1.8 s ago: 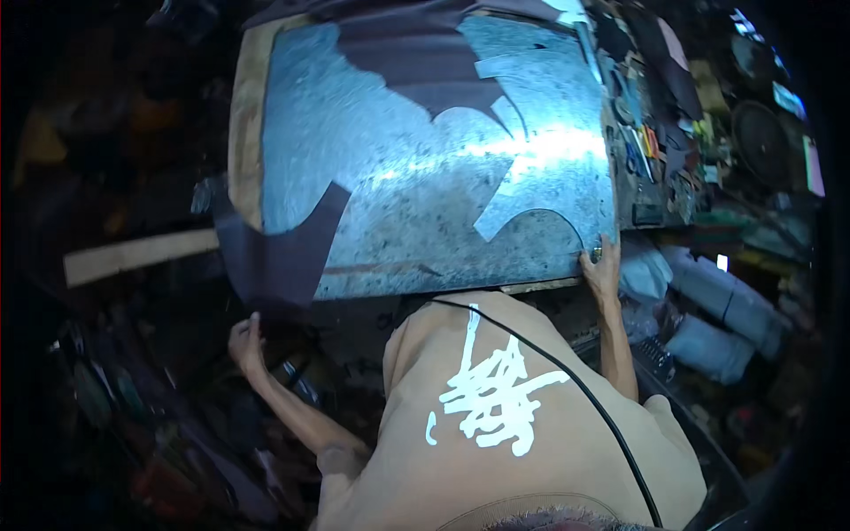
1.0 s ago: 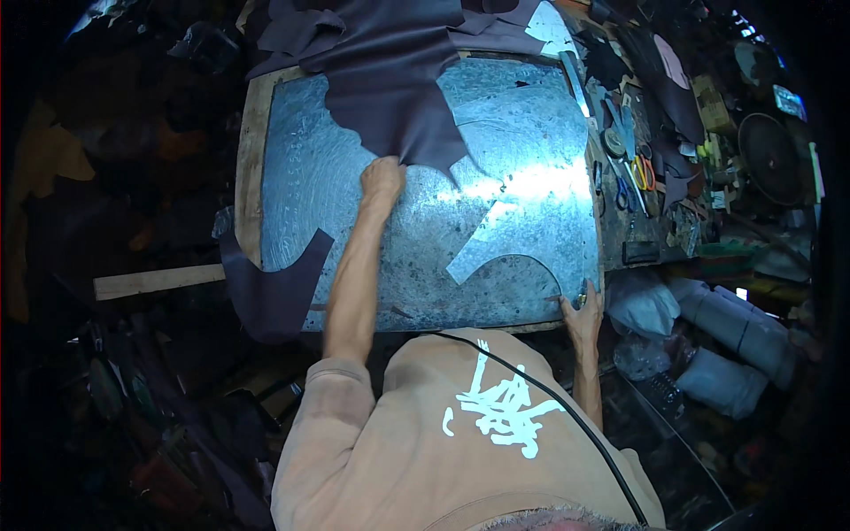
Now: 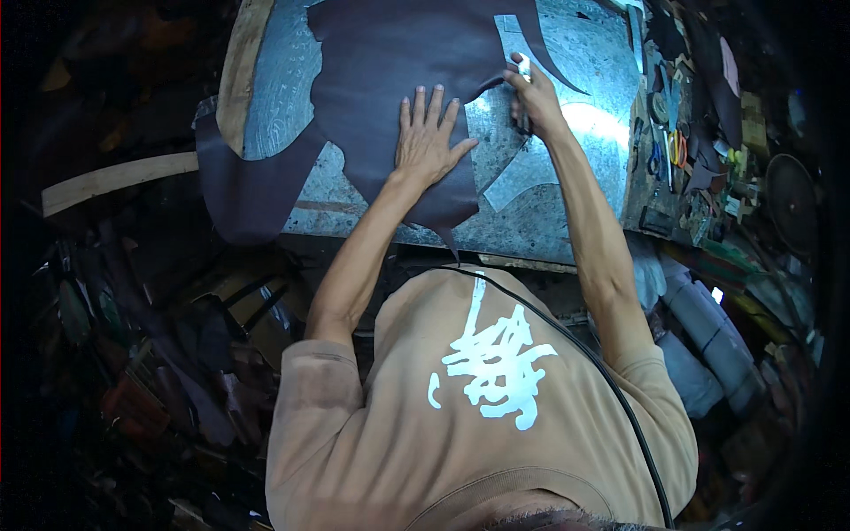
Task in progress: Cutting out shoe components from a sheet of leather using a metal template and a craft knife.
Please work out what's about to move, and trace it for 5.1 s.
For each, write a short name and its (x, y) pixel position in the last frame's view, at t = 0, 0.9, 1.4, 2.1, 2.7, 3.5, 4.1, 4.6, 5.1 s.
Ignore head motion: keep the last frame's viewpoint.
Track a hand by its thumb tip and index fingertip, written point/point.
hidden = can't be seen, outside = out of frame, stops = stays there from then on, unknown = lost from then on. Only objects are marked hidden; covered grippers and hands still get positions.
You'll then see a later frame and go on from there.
large dark purple leather sheet: (398, 80) (417, 77) (379, 82) (412, 126) stops
U-shaped metal template: (534, 167) (534, 167) (534, 167) (534, 167) (578, 157) (483, 17) (406, 52) (392, 64) (378, 72)
craft knife: (523, 100) (562, 273) (576, 238) (607, 244) (620, 272) (599, 153) (531, 121) (531, 108) (532, 110)
left hand: (471, 137)/(451, 97) (413, 0)/outside (456, 155)/(446, 118) unknown
right hand: (506, 73)/(509, 58) (556, 250)/(563, 235) (568, 213)/(576, 202) (599, 229)/(621, 228) (614, 253)/(615, 256) (598, 122)/(593, 115) (510, 99)/(509, 98) (516, 86)/(512, 82) (518, 88)/(514, 80)

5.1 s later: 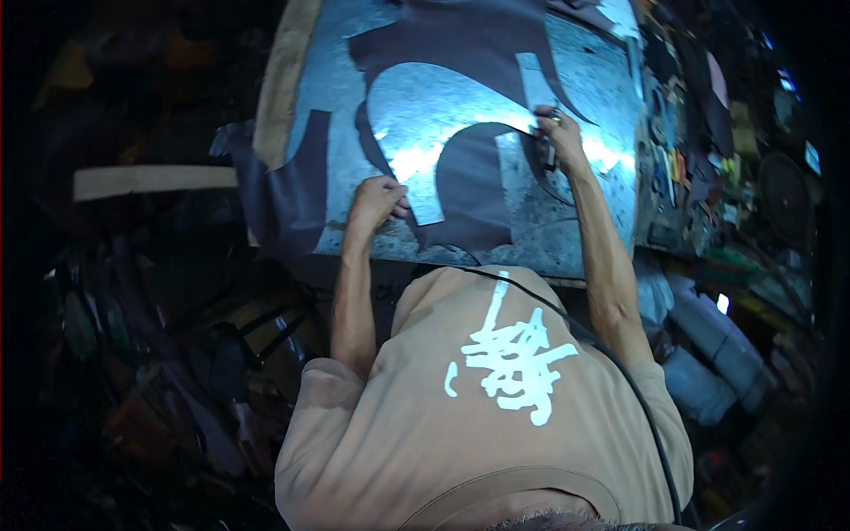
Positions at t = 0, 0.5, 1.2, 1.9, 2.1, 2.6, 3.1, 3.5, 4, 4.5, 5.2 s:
U-shaped metal template: (422, 102) (418, 97) (422, 84) (467, 71) (443, 120) (445, 109) (471, 24) (285, 187) (282, 202) (278, 196) (295, 204)
craft knife: (551, 141) (542, 139) (559, 155) (537, 154) (480, 186) (503, 165) (543, 110) (415, 229) (511, 237) (575, 226) (627, 123)
left hand: (405, 186)/(403, 192) (394, 180)/(392, 184) (371, 150)/(369, 131) unknown
right hand: (539, 120)/(535, 113) (533, 120)/(528, 108) (543, 133)/(538, 123) (532, 111)/(536, 105) (472, 151)/(477, 146) (489, 139)/(490, 140) (516, 74)/(518, 78) (379, 210)/(373, 206) (491, 213)/(484, 211) (578, 192)/(568, 193) (625, 93)/(624, 97)

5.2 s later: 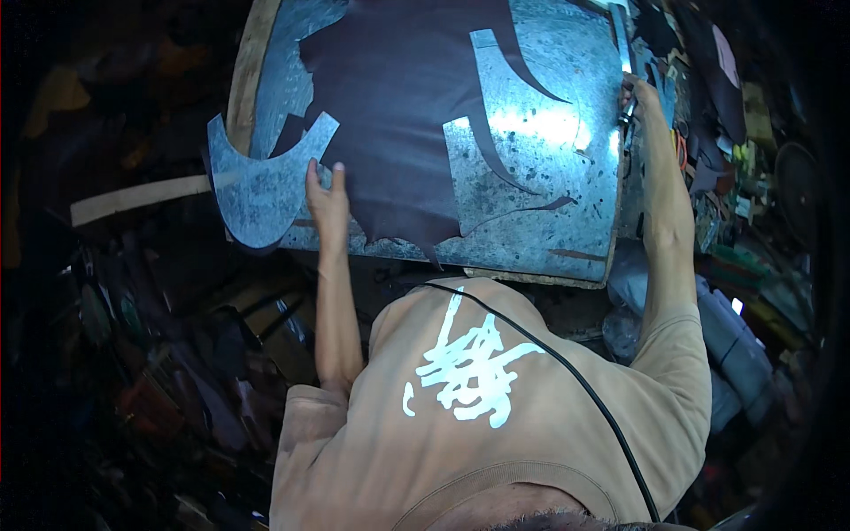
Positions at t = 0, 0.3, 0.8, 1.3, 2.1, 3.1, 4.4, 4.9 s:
large dark purple leather sheet: (398, 106) (407, 99) (447, 116) (457, 115) (455, 104) (414, 52) stops
U-shaped metal template: (591, 66) (585, 61) (703, 72) (632, 88) (685, 259) (433, 118) (445, 118) (453, 124)
craft knife: (628, 109) (638, 100) (729, 138) (635, 180) (638, 327) (473, 217) (532, 106) (521, 45)
left hand: (346, 163)/(315, 155) (347, 165)/(334, 168) (446, 204)/(436, 217) (445, 165)/(427, 151) (489, 36)/(469, 4) (338, 132)/(328, 121) (372, 104)/(339, 63) (378, 117)/(345, 67)
right hand: (626, 75)/(625, 80) (627, 66)/(629, 73) (735, 109)/(733, 107) (653, 145)/(659, 153) (671, 314)/(673, 307) (454, 189)/(450, 185) (513, 102)/(522, 85) (501, 47)/(510, 27)

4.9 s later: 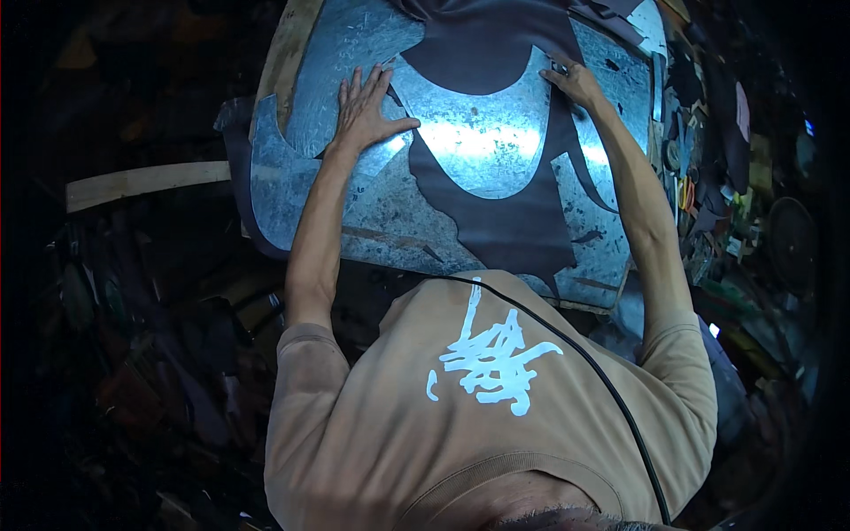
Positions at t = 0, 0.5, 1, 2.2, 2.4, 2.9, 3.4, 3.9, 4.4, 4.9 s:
U-shaped metal template: (485, 139) (476, 154) (488, 146) (480, 147) (482, 144) (479, 141) (492, 141) (483, 142) stops
craft knife: (560, 72) (569, 91) (575, 92) (554, 107) (555, 102) (555, 109) (568, 118) (559, 119) stops
right hand: (543, 72)/(551, 52) (553, 93)/(558, 75) (552, 85)/(553, 69) (542, 110)/(547, 91) (543, 107)/(543, 91) (545, 111)/(546, 89) (553, 118)/(553, 101) (546, 120)/(547, 100) stops

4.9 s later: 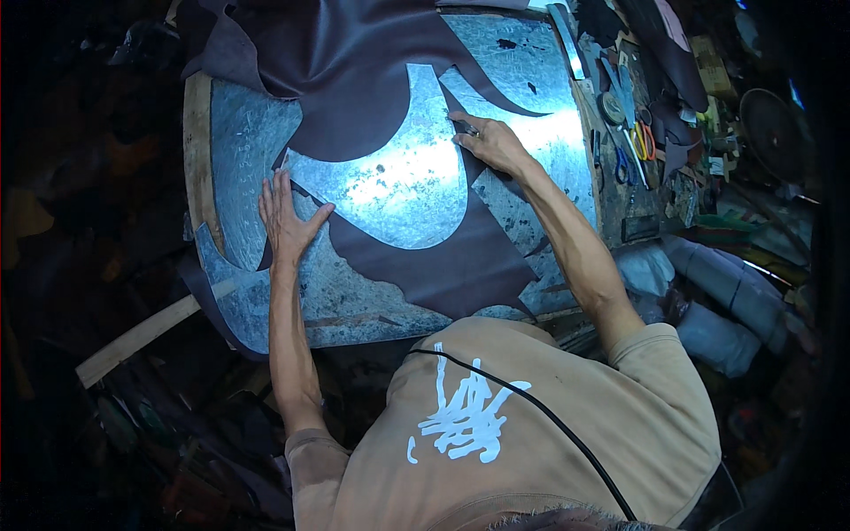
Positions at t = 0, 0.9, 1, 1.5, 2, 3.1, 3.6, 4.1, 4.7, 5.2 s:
craft knife: (469, 130) (473, 125) (470, 126) (489, 129) (454, 76) (470, 71) (454, 70) stops
right hand: (456, 140)/(453, 120) (459, 136)/(458, 118) (456, 135)/(453, 117) (466, 133)/(461, 117) (444, 82)/(440, 63) (458, 83)/(447, 70) (449, 81)/(438, 70) (436, 79)/(427, 61) (443, 86)/(435, 68) (442, 86)/(432, 67)

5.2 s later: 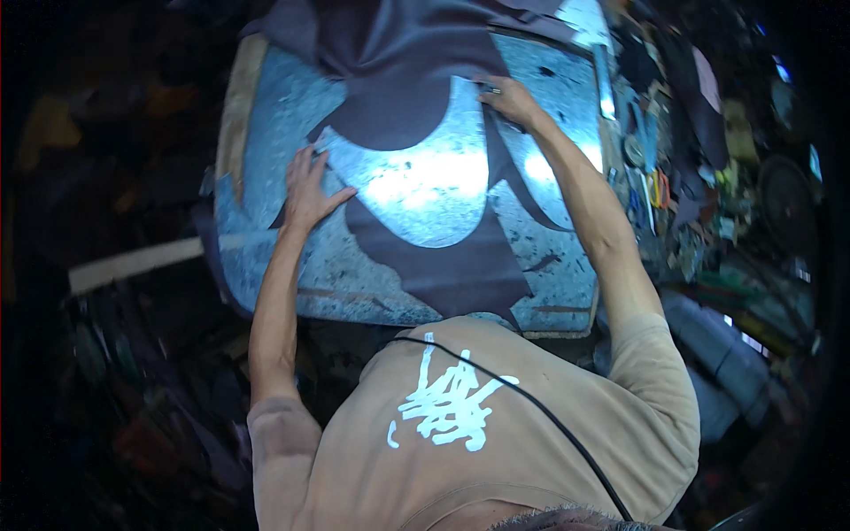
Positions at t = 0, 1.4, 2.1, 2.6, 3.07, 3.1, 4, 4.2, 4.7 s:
U-shaped metal template: (422, 190) (434, 173) stops
craft knife: (491, 90) (334, 147) (340, 159) (357, 179) (387, 205) (389, 206) (422, 237) (439, 243) (443, 234)
left hand: (351, 191)/(324, 151) (348, 77)/(347, 116) (358, 123)/(352, 120) (357, 186)/(359, 156) (356, 186)/(358, 156) (356, 185)/(358, 156) (399, 206)/(379, 157) (403, 205)/(375, 160) (438, 219)/(414, 161)
right hand: (479, 99)/(474, 80) (336, 152)/(338, 138) (347, 164)/(346, 152) (362, 187)/(364, 173) (386, 210)/(387, 199) (388, 213)/(389, 201) (422, 243)/(419, 231) (441, 249)/(436, 238) (452, 248)/(443, 239)

